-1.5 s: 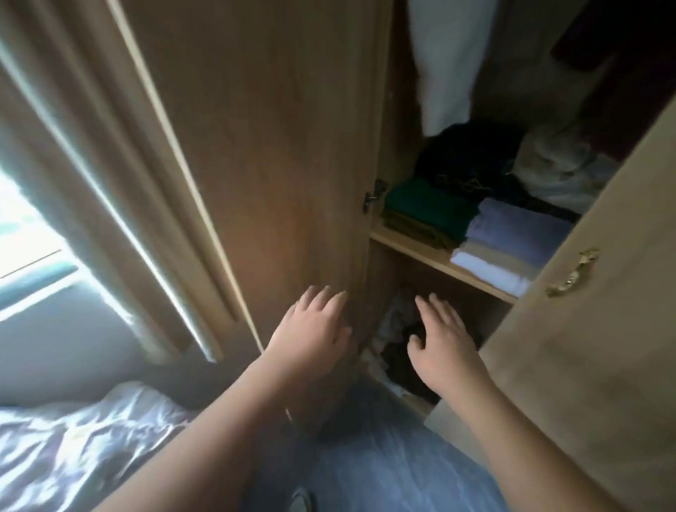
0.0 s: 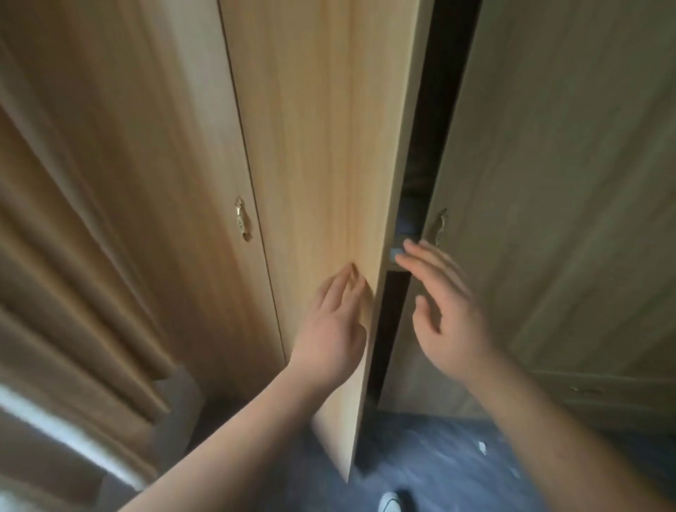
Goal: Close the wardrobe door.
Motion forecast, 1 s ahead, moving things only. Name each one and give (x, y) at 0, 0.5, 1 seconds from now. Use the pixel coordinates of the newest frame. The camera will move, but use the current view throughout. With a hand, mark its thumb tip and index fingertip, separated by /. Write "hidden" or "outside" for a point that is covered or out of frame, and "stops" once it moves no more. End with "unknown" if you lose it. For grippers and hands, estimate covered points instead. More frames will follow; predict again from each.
light wooden wardrobe door: (322, 201) (345, 158) (335, 167)
left hand: (352, 322)/(361, 274) (412, 244)/(416, 212) (407, 235)/(408, 205)
right hand: (425, 294)/(402, 253) (465, 187)/(452, 150) (450, 169)/(444, 136)

